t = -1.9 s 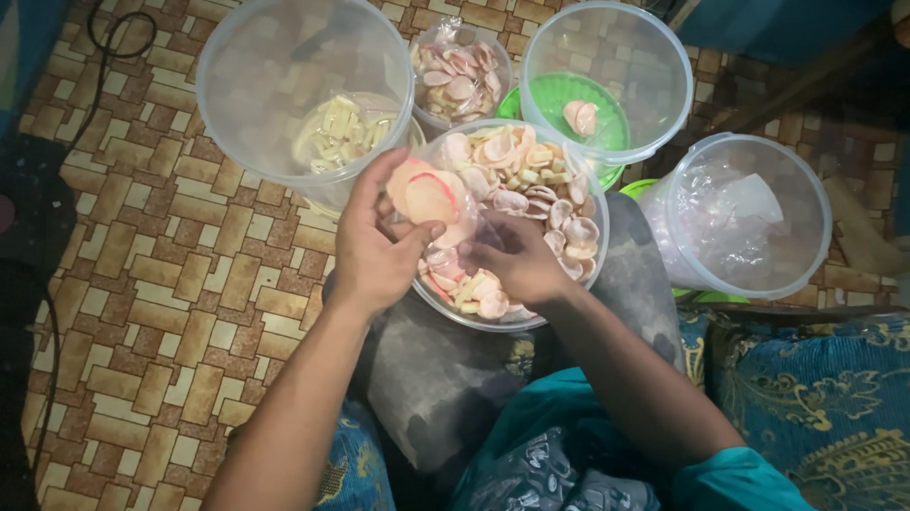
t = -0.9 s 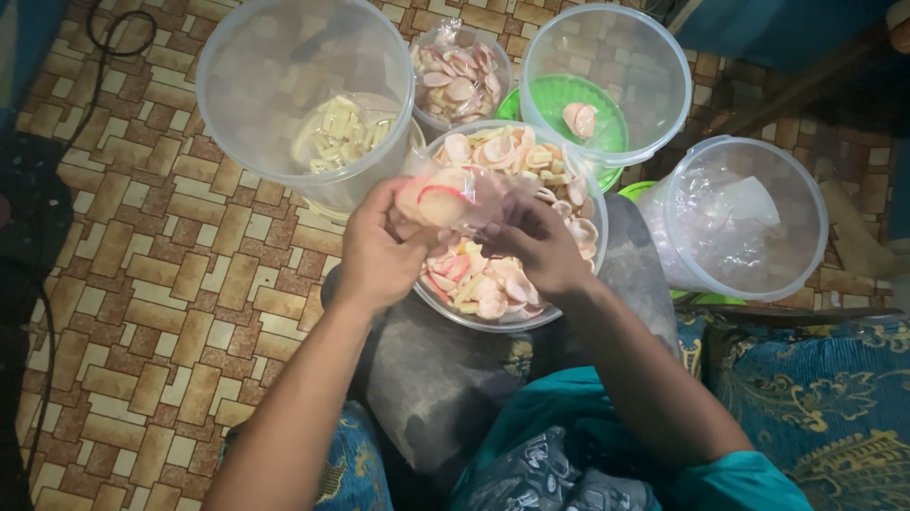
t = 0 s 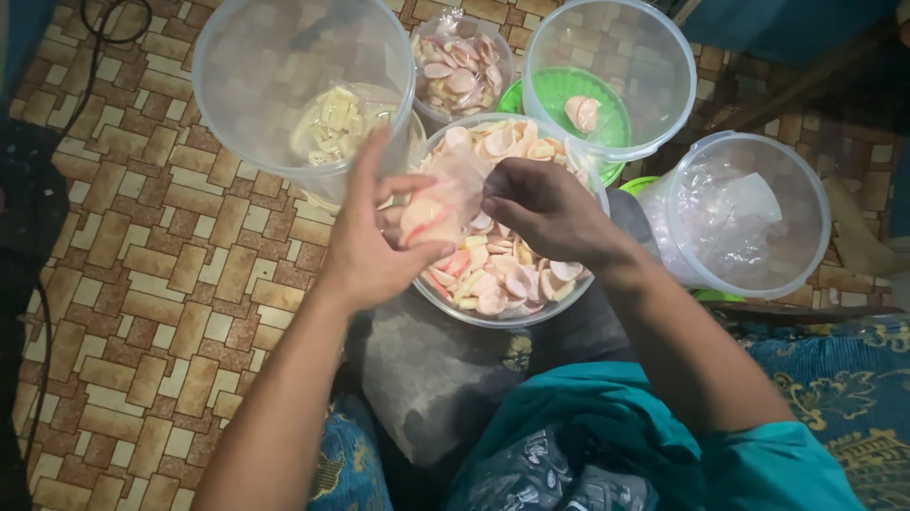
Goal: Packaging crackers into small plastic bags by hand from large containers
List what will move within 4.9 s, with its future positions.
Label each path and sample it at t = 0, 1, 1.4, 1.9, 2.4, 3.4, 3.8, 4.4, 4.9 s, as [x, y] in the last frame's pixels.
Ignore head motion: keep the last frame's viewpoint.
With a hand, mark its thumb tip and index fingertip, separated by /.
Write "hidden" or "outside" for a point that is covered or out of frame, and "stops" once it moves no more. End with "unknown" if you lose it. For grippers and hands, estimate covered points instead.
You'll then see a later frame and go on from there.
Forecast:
small clear bag of red-edged crackers: [437, 210] [389, 187] [395, 185] [397, 187] [405, 194] [413, 200] [431, 216] [440, 230] [441, 222]
pale greenish cracker stick: hidden hidden hidden hidden hidden [511, 228] [527, 180] [485, 196] [490, 190]
left hand: [446, 253]/[374, 131] [423, 214]/[381, 158] [432, 218]/[391, 158] [430, 222]/[395, 161] [434, 225]/[401, 167] [441, 232]/[414, 177] [455, 249]/[439, 191] [464, 254]/[466, 209] [462, 234]/[462, 203]
right hand: [485, 209]/[486, 204] [512, 247]/[501, 239] [472, 300]/[478, 283] [531, 240]/[514, 218] [511, 245]/[483, 215] [522, 244]/[509, 221] [537, 203]/[527, 181] [502, 183]/[501, 196] [507, 177]/[503, 187]

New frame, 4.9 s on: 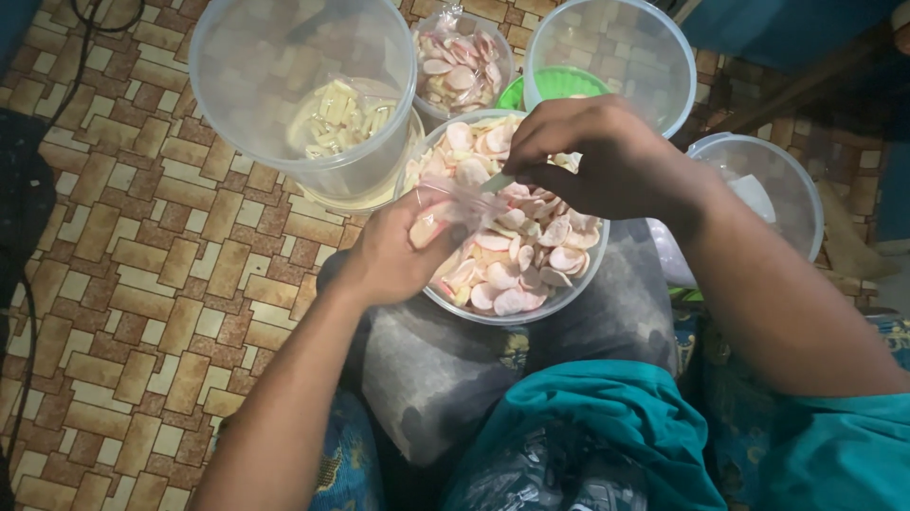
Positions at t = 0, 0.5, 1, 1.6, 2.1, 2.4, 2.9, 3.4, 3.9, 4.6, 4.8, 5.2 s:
small clear bag of red-edged crackers: [444, 216] [441, 213] [443, 220] [442, 226] [442, 224] [443, 227] [449, 235] [457, 238] [459, 245] [454, 245] [450, 250] [454, 233]
pale greenish cracker stick: [496, 183] [494, 192] [465, 196] hidden hidden hidden hidden [453, 207] [449, 206] stops
left hand: [465, 228]/[465, 197] [462, 216]/[460, 207] [458, 222]/[466, 207] [427, 177]/[451, 171] [431, 179]/[445, 205] [430, 178]/[446, 172] [454, 198]/[451, 180] [457, 218]/[446, 172] [446, 212]/[448, 185] [447, 206]/[444, 183] [442, 202]/[439, 179] [456, 219]/[442, 165]
right hand: [513, 170]/[509, 181] [512, 184]/[509, 190] [483, 189]/[479, 195] [474, 204]/[460, 187] [473, 202]/[469, 199] [467, 202]/[460, 192] [467, 209]/[457, 191] [479, 216]/[470, 195] [473, 214]/[469, 193] [479, 199]/[473, 204] [474, 203]/[470, 201] [478, 208]/[475, 200]

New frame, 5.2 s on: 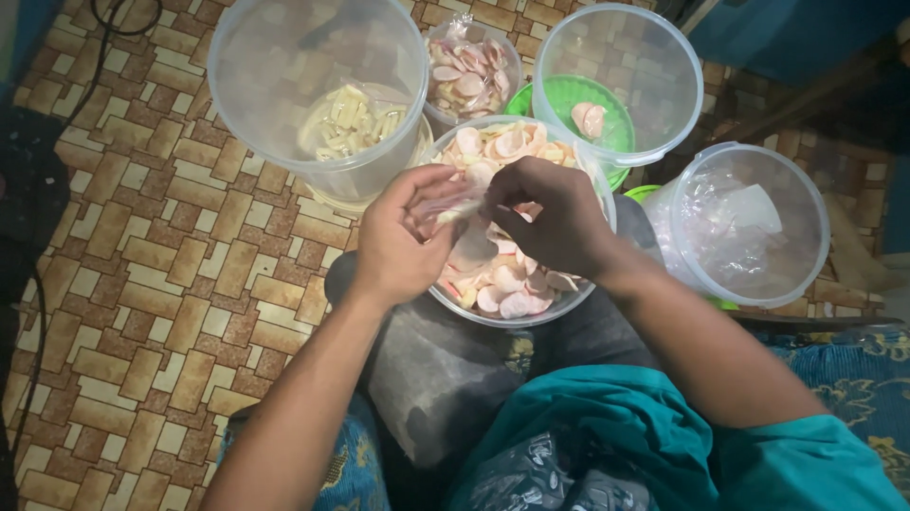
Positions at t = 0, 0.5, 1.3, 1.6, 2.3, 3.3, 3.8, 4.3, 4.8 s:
small clear bag of red-edged crackers: [464, 234] [462, 237] [467, 240] [473, 241] [476, 238] [497, 231] [490, 238] [488, 232] [491, 225]
left hand: [466, 220]/[453, 168] [459, 216]/[445, 169] [456, 221]/[465, 199] [462, 224]/[479, 199] [473, 235]/[473, 206] [472, 233]/[463, 211] [485, 245]/[475, 243] [503, 262]/[489, 211] [467, 216]/[468, 194]
right hand: [487, 210]/[486, 203] [495, 198]/[495, 185] [489, 211]/[491, 188] [487, 222]/[486, 209] [492, 222]/[500, 213] [541, 203]/[570, 219] [503, 250]/[505, 221] [526, 203]/[528, 207] [548, 178]/[537, 189]

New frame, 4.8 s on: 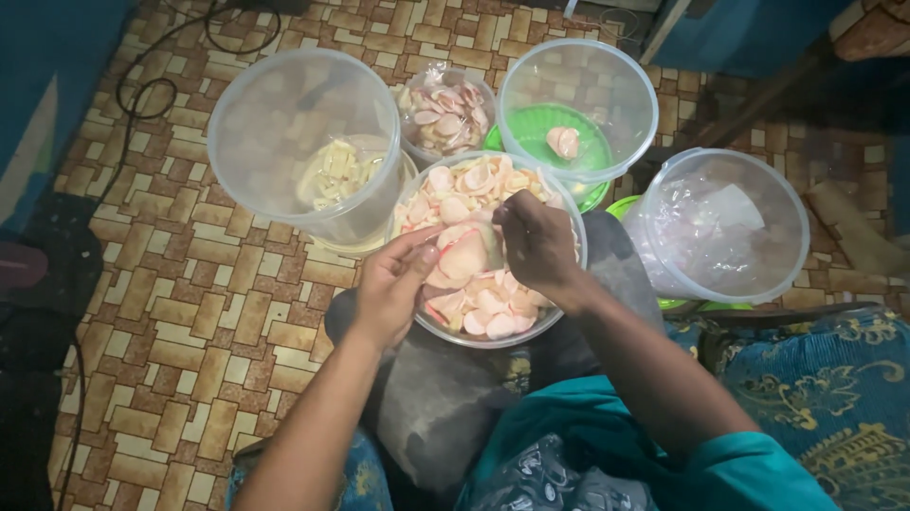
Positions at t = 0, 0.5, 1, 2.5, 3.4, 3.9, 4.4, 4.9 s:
small clear bag of red-edged crackers: [465, 253] [454, 251] [449, 252] [322, 175] [380, 146] [335, 203] [329, 121] [547, 95]
left hand: [435, 248]/[437, 227] [394, 235]/[407, 234] [455, 262]/[437, 228] [303, 177]/[248, 155] [374, 97]/[374, 92] [333, 215]/[342, 182] [322, 103]/[317, 103] [519, 63]/[556, 36]
right hand: [504, 205]/[496, 216] [501, 204]/[497, 226] [497, 210]/[493, 219] [732, 135]/[692, 173] [772, 222]/[757, 224] [760, 233]/[758, 241] [764, 242]/[760, 250] [755, 235]/[749, 243]

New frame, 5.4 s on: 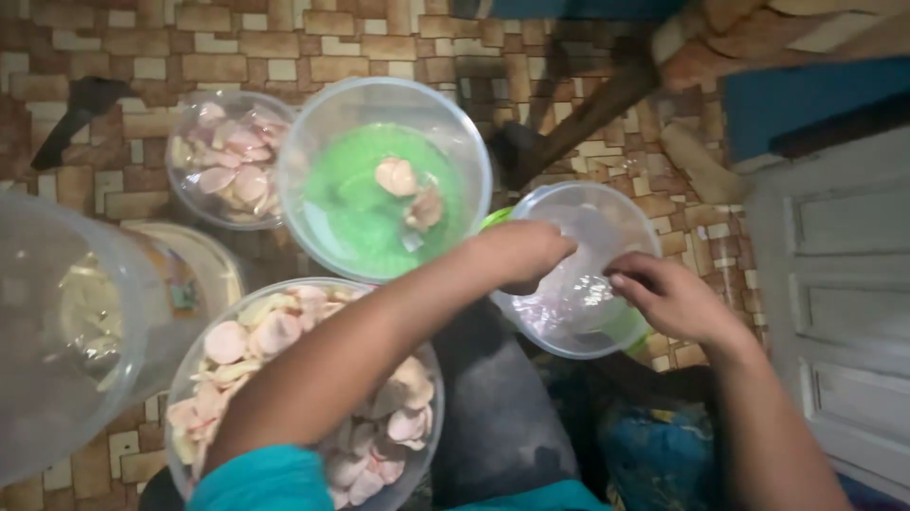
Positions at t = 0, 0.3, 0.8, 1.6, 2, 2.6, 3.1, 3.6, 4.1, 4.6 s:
small clear zip bag: hidden hidden [585, 240] [450, 325] [267, 501] outside outside outside outside outside
round pink cracker: hidden hidden hidden hidden hidden hidden hidden [296, 442] [294, 484] [237, 507]
left hand: [537, 270]/[558, 259] [547, 243]/[547, 247] [584, 245]/[593, 237] [441, 311]/[438, 318] outside/[253, 501] outside outside outside outside outside
right hand: [610, 276]/[601, 273] [627, 257]/[620, 255] [625, 267]/[624, 236] [526, 330]/[522, 321] [271, 493]/[280, 486] outside outside [311, 485]/[287, 452] [293, 477]/[278, 445] [229, 502]/[250, 475]

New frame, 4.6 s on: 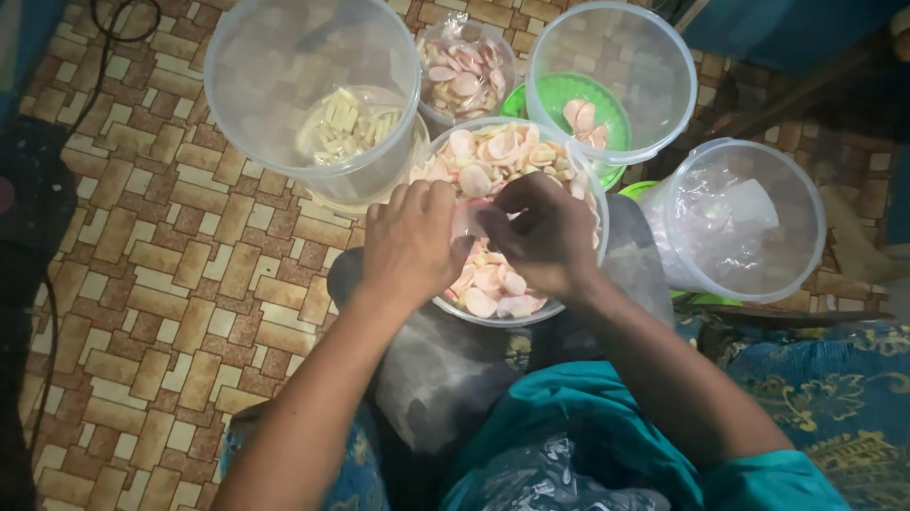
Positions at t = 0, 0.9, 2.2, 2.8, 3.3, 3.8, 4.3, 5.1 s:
small clear zip bag: [466, 221] [441, 208] [448, 232] [432, 218] [427, 215] [427, 208] [439, 205] [460, 235]
round pale pink cracker: hidden hidden hidden hidden hidden hidden [483, 260] [492, 222]
left hand: [458, 241]/[445, 211] [443, 215]/[426, 193] [427, 243]/[427, 210] [419, 232]/[412, 196] [433, 220]/[409, 194] [433, 229]/[409, 182] [439, 236]/[428, 187] [466, 257]/[473, 211]
right hand: [484, 205]/[497, 200] [515, 385]/[512, 370] [460, 313]/[482, 285] [469, 336]/[468, 346] [528, 240]/[522, 224] [481, 270]/[483, 267] [492, 265]/[485, 239] [514, 238]/[508, 239]

